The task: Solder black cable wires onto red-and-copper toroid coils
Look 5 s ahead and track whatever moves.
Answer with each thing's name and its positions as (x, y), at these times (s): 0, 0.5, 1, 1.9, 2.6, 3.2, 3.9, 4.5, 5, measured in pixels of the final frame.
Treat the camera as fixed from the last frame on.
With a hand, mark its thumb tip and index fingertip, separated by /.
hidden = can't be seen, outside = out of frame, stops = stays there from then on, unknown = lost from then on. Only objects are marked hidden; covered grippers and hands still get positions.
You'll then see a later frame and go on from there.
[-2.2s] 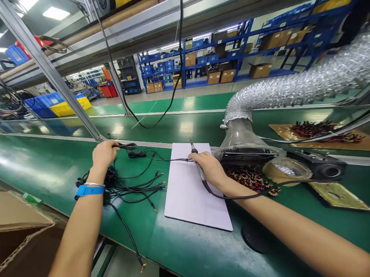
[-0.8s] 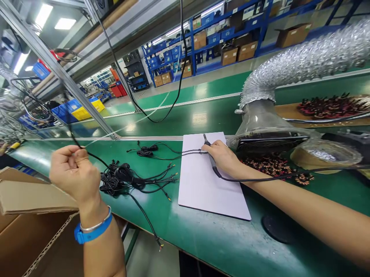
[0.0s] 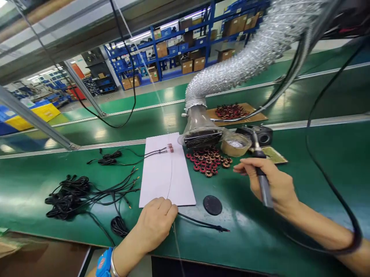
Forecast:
soldering iron: (261, 174) (239, 165) (230, 201) (229, 198) (239, 200) (239, 200) (233, 203) (233, 202) (241, 199)
thin silver solder wire: (171, 165) (170, 135) (167, 148) (163, 151) (167, 150) stops
red-and-copper toroid coil: hidden (227, 162) (216, 197) (215, 199) (214, 201) (217, 199) (216, 199) (215, 199) (219, 195)
left hand: (166, 210)/(172, 216) (213, 199)/(216, 209) (206, 210)/(210, 197) (204, 210)/(210, 199) (209, 207)/(210, 198) (210, 200)/(208, 207) (217, 201)/(209, 210) (205, 194)/(207, 203) (210, 193)/(206, 206)
right hand: (242, 167)/(237, 162) (227, 163)/(231, 160) (224, 201)/(221, 200) (219, 204)/(216, 198) (224, 205)/(224, 198) (226, 200)/(222, 194) (223, 201)/(219, 197) (224, 198)/(216, 194) (229, 199)/(221, 190)

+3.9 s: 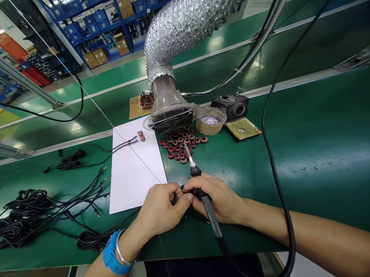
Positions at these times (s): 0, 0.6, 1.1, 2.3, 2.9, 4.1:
soldering iron: (203, 196) (203, 196) (210, 193) (211, 191) (200, 202) (219, 190)
thin silver solder wire: (130, 147) (128, 146) (127, 146) (127, 146) (135, 141) (116, 169)
red-and-copper toroid coil: (186, 194) (186, 193) (187, 193) (193, 191) hidden (195, 194)
left hand: (188, 195)/(181, 206) (177, 188)/(179, 197) (181, 187)/(179, 200) (182, 198)/(181, 202) (182, 203)/(186, 208) (192, 228)/(196, 222)
right hand: (194, 195)/(188, 193) (194, 192)/(184, 192) (199, 192)/(189, 187) (201, 192)/(191, 187) (198, 199)/(183, 199) (206, 187)/(197, 181)

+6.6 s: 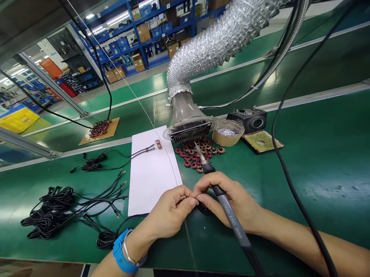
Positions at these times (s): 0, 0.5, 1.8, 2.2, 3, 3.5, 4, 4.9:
soldering iron: (221, 196) (205, 207) (214, 207) (275, 220) (283, 220) (284, 232) (279, 258) (278, 234)
thin silver solder wire: (160, 138) (149, 148) (145, 154) (146, 151) (150, 155) stops
bundled black cable: (110, 239) (111, 239) (120, 231) (117, 235) (124, 233) (126, 232) stops
right hand: (203, 195)/(202, 191) (197, 202)/(186, 199) (204, 199)/(193, 195) (238, 201)/(231, 178) (247, 207)/(239, 202) (246, 219)/(237, 209) (244, 236)/(230, 224) (241, 209)/(231, 193)

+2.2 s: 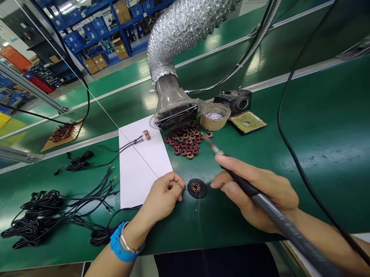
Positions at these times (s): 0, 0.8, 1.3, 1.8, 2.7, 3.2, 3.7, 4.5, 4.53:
soldering iron: (257, 196) (265, 194) (266, 206) (261, 230) (261, 208) (212, 200) (217, 198) (274, 216) (278, 218)
thin silver solder wire: (131, 144) (136, 147) (136, 146) (137, 148) (136, 147) (137, 152) (138, 152) stops
bundled black cable: (103, 235) (108, 233) (109, 232) (110, 231) (110, 231) (111, 231) (112, 231) stops
left hand: (183, 183)/(184, 189) (187, 184)/(187, 191) (187, 183)/(188, 191) (187, 184)/(187, 192) (189, 185)/(188, 193) (189, 187)/(189, 198) (190, 187)/(190, 198) (191, 191)/(192, 197) (191, 191)/(192, 197)
right hand: (224, 182)/(216, 161) (232, 187)/(225, 183) (232, 198)/(223, 190) (230, 215)/(217, 205) (227, 189)/(217, 176) (199, 189)/(188, 190) (201, 190)/(191, 184) (244, 203)/(231, 184) (245, 204)/(231, 186)

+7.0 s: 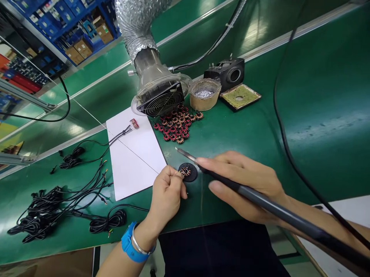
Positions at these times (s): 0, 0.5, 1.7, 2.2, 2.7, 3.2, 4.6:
soldering iron: (249, 193) (260, 205) (262, 212) (253, 190) (254, 207) (252, 211) (215, 169)
right hand: (214, 180)/(198, 164) (231, 196)/(215, 186) (234, 201)/(217, 191) (217, 176)/(204, 166) (226, 192)/(206, 181) (227, 201)/(209, 193) (197, 162)/(186, 162)

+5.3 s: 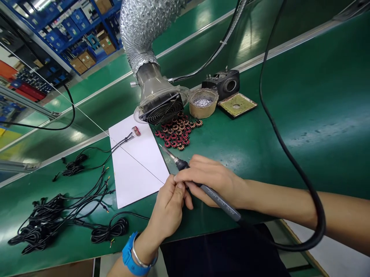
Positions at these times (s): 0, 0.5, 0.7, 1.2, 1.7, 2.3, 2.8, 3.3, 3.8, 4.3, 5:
soldering iron: (203, 187) (204, 187) (204, 185) (212, 189) (265, 181) (264, 188) (267, 194) (270, 188) (265, 121) (208, 176) (207, 170)
thin silver solder wire: (130, 155) (130, 152) (130, 152) (126, 156) (128, 156) (129, 157) (130, 157) (130, 155) (129, 150) (132, 149) (125, 143)
bundled black cable: (110, 230) (110, 230) (109, 230) (109, 233) (111, 229) (112, 228) (113, 228) (111, 230) (108, 232) (107, 231) (100, 233)
red-and-copper toroid coil: (185, 179) (183, 179) (182, 180) (185, 179) (188, 178) (188, 178) (188, 179) (188, 179) (186, 178) (186, 179) (197, 180)
right hand: (190, 181)/(178, 183) (191, 182)/(180, 180) (191, 182)/(180, 180) (198, 181)/(184, 181) (233, 180)/(222, 171) (234, 187)/(220, 180) (238, 191)/(221, 185) (238, 186)/(224, 180) (232, 119)/(226, 105) (197, 178)/(189, 173) (197, 186)/(185, 167)

